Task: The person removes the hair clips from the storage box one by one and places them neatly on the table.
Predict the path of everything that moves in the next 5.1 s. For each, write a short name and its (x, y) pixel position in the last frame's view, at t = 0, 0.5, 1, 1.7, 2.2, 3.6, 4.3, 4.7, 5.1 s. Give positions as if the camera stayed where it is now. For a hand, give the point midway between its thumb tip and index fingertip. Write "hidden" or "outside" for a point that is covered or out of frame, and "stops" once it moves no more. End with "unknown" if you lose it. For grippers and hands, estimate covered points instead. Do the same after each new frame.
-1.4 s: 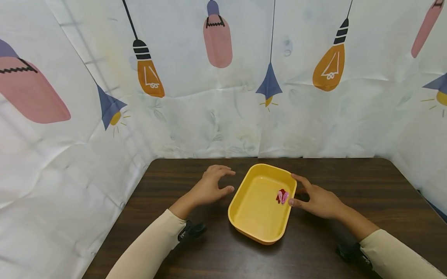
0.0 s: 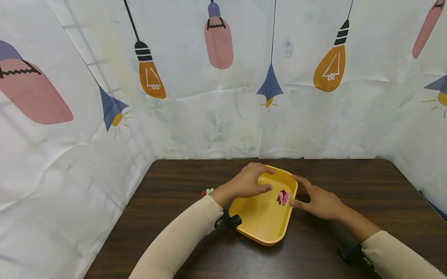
bright pink hair clip: (286, 199) (286, 199) (286, 199) (286, 199) (286, 199) (281, 190) (272, 181) (264, 177) (254, 175)
left hand: (268, 182) (275, 186) (278, 189) (282, 199) (282, 202) (277, 194) (268, 184) (260, 179) (250, 177)

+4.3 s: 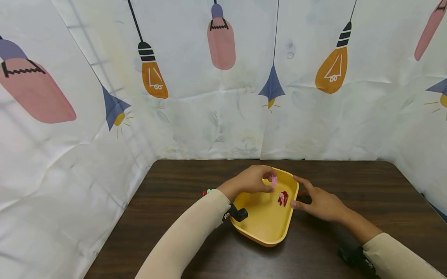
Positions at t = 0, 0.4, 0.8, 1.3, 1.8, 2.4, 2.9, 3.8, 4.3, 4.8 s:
bright pink hair clip: (274, 181) (266, 177) (256, 176) (243, 176) (230, 178) (222, 182) (214, 187) (203, 193) stops
left hand: (269, 185) (261, 180) (251, 178) (238, 177) (226, 180) (216, 184) (208, 188) (196, 195) stops

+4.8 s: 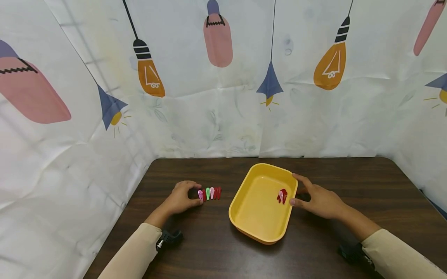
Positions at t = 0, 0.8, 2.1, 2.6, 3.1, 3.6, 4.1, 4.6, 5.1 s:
left hand: (194, 196) (208, 183) (240, 175) (253, 172) (266, 175) (275, 182) (279, 189) (280, 194) (281, 200)

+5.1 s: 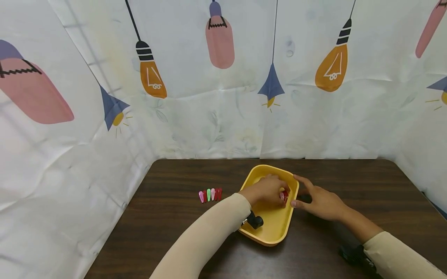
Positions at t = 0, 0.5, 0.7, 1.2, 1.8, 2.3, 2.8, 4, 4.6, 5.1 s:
red hair clip: (286, 198) (286, 199) (286, 198) (282, 193) (273, 182) (262, 175) (247, 174) (222, 182) (211, 187) (202, 191)
left hand: (282, 202) (282, 204) (282, 204) (278, 196) (269, 185) (258, 178) (242, 177) (215, 184) (204, 189) (195, 193)

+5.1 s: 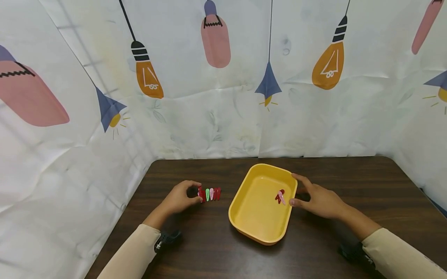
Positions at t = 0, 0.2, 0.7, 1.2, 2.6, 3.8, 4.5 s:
left hand: (194, 193) (191, 195) (188, 199) (189, 198) (221, 181) (253, 179) (265, 180)

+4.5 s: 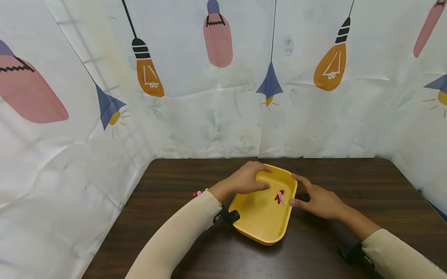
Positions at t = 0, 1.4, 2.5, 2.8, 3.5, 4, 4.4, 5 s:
left hand: (265, 180) (275, 196) (277, 199) (276, 197) (275, 201) (273, 202) (270, 201) (270, 198)

